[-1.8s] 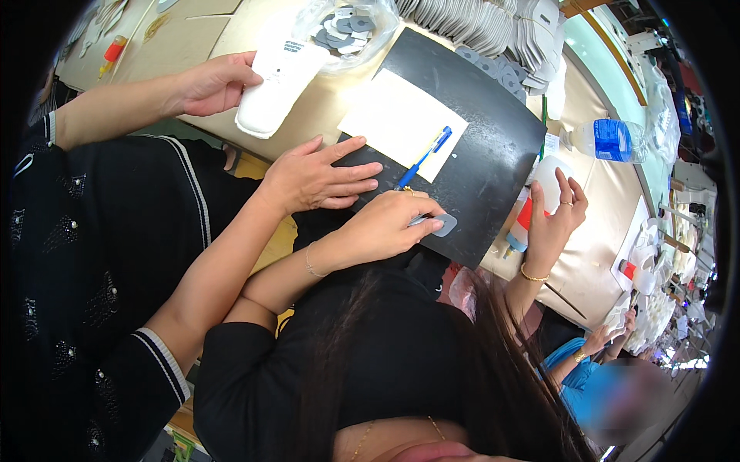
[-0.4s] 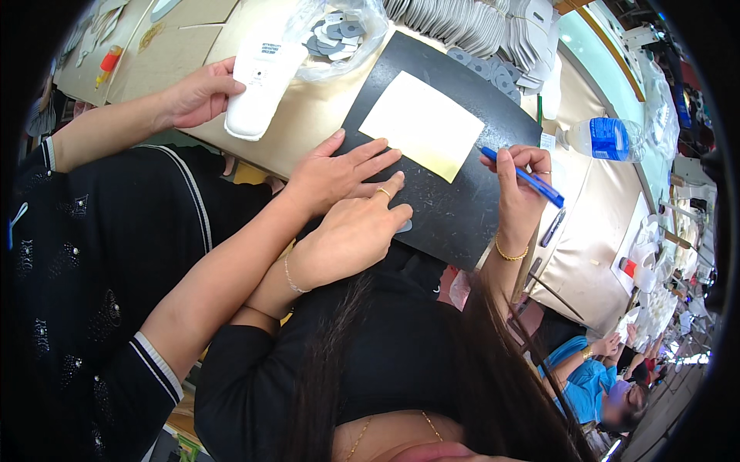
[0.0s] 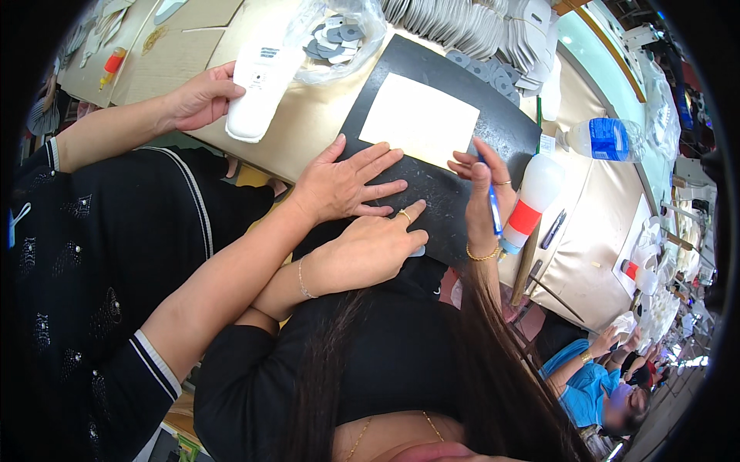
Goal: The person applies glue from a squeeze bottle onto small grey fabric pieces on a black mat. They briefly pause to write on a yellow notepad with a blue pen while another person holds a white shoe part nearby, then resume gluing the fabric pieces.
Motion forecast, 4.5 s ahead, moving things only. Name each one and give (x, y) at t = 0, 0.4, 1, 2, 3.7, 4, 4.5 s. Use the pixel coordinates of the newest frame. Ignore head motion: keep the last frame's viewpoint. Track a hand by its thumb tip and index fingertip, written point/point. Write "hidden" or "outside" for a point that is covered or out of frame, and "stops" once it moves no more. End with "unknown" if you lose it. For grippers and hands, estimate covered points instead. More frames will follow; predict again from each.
blue pen: (493, 201) (458, 210) (456, 207) (451, 205) (475, 219) (485, 215) (477, 226)
yellow notepad: (420, 121) (422, 123) (422, 123) (422, 123) (412, 147) (413, 141) (409, 132)
small grey fabric pieces: (417, 249) (423, 272) (437, 276) (439, 275) (396, 232) (389, 231) (412, 230)
left hand: (388, 196)/(383, 190) (423, 262)/(420, 255) (455, 278)/(440, 282) (457, 276)/(447, 281) (395, 234)/(386, 229) (387, 229)/(375, 228) (405, 232)/(401, 230)
right hand: (473, 161)/(472, 144) (438, 184)/(439, 173) (440, 181)/(438, 172) (436, 180)/(434, 171) (460, 189)/(461, 173) (471, 205)/(479, 173) (451, 191)/(460, 192)

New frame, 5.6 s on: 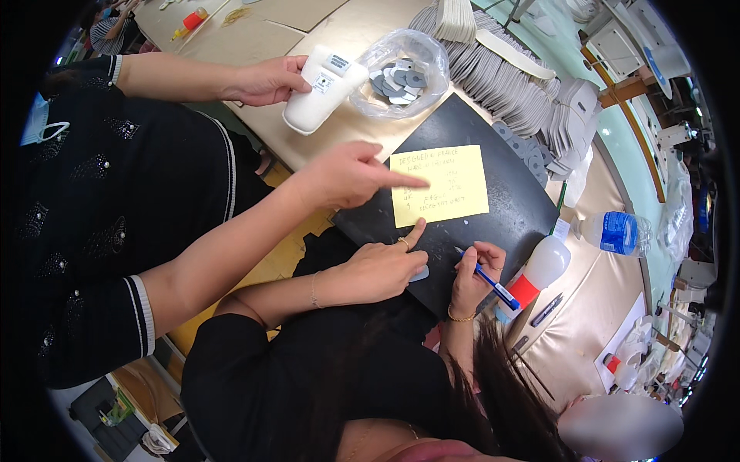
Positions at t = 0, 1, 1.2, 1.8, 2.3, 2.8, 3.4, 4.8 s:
blue pen: (489, 281) (502, 250) (500, 243) (499, 228) (392, 119) (395, 75) (473, 173) (483, 239)
yellow notepad: (439, 185) (444, 184) (441, 184) (447, 176) (484, 179) stops
white shoe tongue: (323, 88) (323, 88) (323, 88) (323, 88) (323, 88) (349, 77) (440, 184) (421, 164)
small grey fabric pieces: (420, 274) (431, 274) (414, 274) (420, 271) (416, 273) (420, 260) (421, 250) (410, 220)
left hand: (419, 272)/(411, 266) (429, 268)/(419, 267) (410, 269)/(400, 268) (411, 269)/(406, 266) (405, 272)/(407, 268) (416, 255)/(418, 249) (418, 241)/(424, 248) (411, 209)/(412, 215)
right hand: (469, 247)/(476, 245) (471, 220)/(480, 236) (468, 216)/(478, 231) (472, 202)/(475, 211) (372, 103)/(398, 98) (377, 63)/(403, 64) (448, 145)/(464, 153) (452, 210)/(463, 231)

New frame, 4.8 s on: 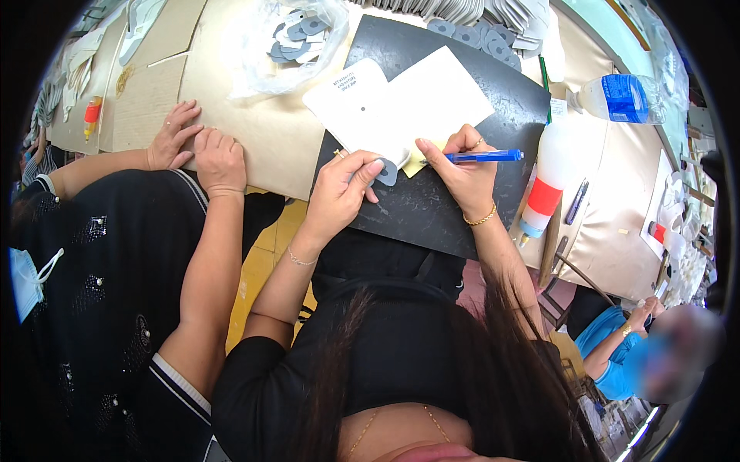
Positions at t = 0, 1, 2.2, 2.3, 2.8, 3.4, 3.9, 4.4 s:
blue pen: (474, 157) (470, 160) (486, 157) (486, 153) (478, 150) (483, 142) (488, 140) (487, 126)
white shoe tongue: (360, 113) (360, 112) (382, 116) (385, 116) (392, 118) stops
small grey fabric pieces: (385, 172) (387, 171) (404, 175) stops
left hand: (379, 162)/(386, 165) (380, 162)/(384, 166) (398, 168)/(397, 167) stops
right hand: (426, 140)/(449, 158) (429, 144)/(451, 163) (445, 135)/(461, 155) (444, 131)/(461, 152) (438, 130)/(459, 151) (440, 124)/(460, 145) (444, 125)/(464, 145) (445, 116)/(467, 133)

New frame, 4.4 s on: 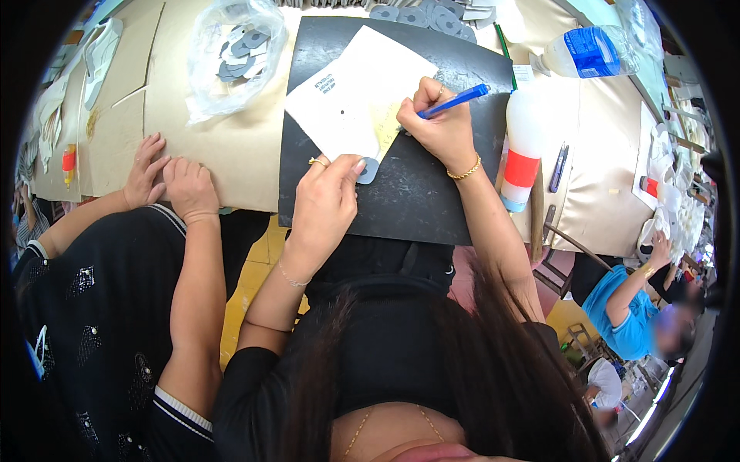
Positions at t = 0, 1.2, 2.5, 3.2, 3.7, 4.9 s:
blue pen: (446, 105) (446, 102) (448, 100) (449, 97) (465, 97) (441, 38)
white shoe tongue: (335, 114) (336, 115) (335, 114) (334, 114) (334, 114) (290, 120)
small grey fabric pieces: (367, 171) (367, 171) (367, 170) (365, 170) (365, 171) (333, 162)
left hand: (358, 164)/(358, 159) (358, 164)/(357, 161) (358, 165)/(357, 160) (357, 164)/(356, 158) (355, 164)/(355, 160) (323, 160)/(330, 151)
right hand: (400, 103)/(426, 116) (400, 99)/(427, 113) (406, 98)/(430, 110) (405, 94)/(433, 109) (421, 77)/(433, 87) (399, 41)/(421, 54)

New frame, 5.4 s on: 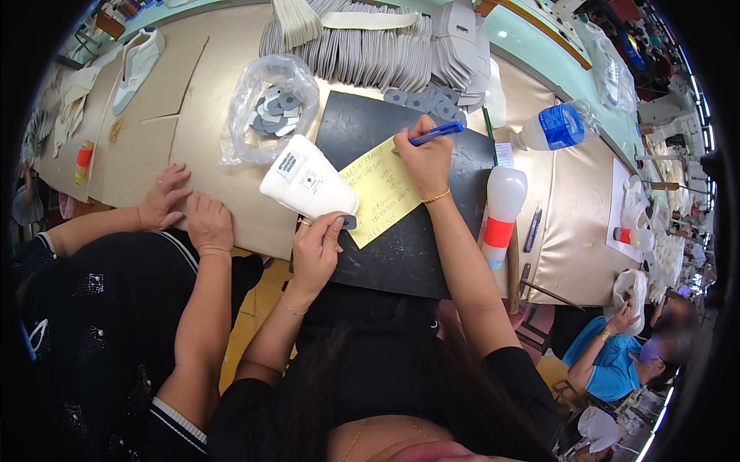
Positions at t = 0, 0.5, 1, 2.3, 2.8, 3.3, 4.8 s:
blue pen: (431, 135) (429, 134) (434, 137) (397, 169) (389, 183) stops
yellow notepad: (380, 192) (380, 192) (380, 192) (351, 239) stops
white shoe tongue: (309, 182) (307, 181) (307, 179) (214, 212) stops
small grey fabric pieces: (347, 222) (348, 222) (344, 220) (362, 266) (367, 259) stops
left hand: (338, 219)/(343, 214) (339, 220)/(344, 214) (336, 218)/(341, 213) (351, 265)/(355, 262) (360, 261)/(360, 260) stops
right hand: (401, 130)/(414, 144) (400, 133)/(414, 146) (404, 131)/(418, 145) (346, 177)/(366, 181) (351, 183)/(371, 193) stops

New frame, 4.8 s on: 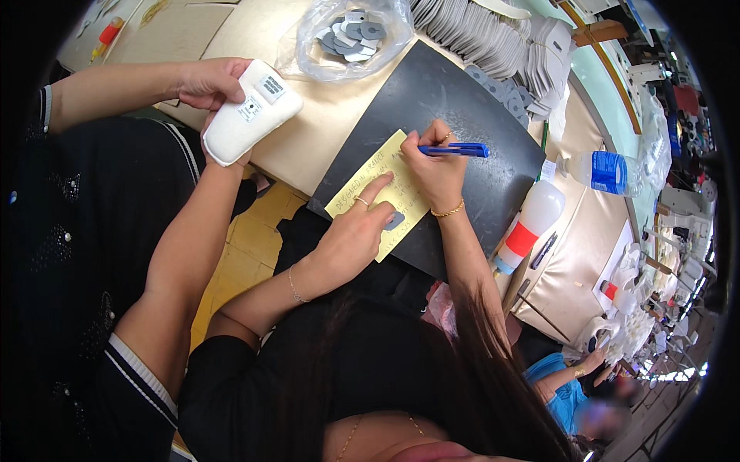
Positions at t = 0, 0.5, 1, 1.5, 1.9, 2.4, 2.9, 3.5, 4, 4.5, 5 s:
blue pen: (447, 150) (439, 144) (449, 130) (441, 137) (444, 135) (444, 135) (462, 134) (450, 129) (452, 130) (453, 129) (458, 131)
right hand: (405, 135)/(423, 151) (398, 132)/(417, 147) (410, 124)/(429, 141) (405, 130)/(425, 144) (407, 128)/(426, 142) (407, 125)/(425, 141) (416, 119)/(433, 138) stops

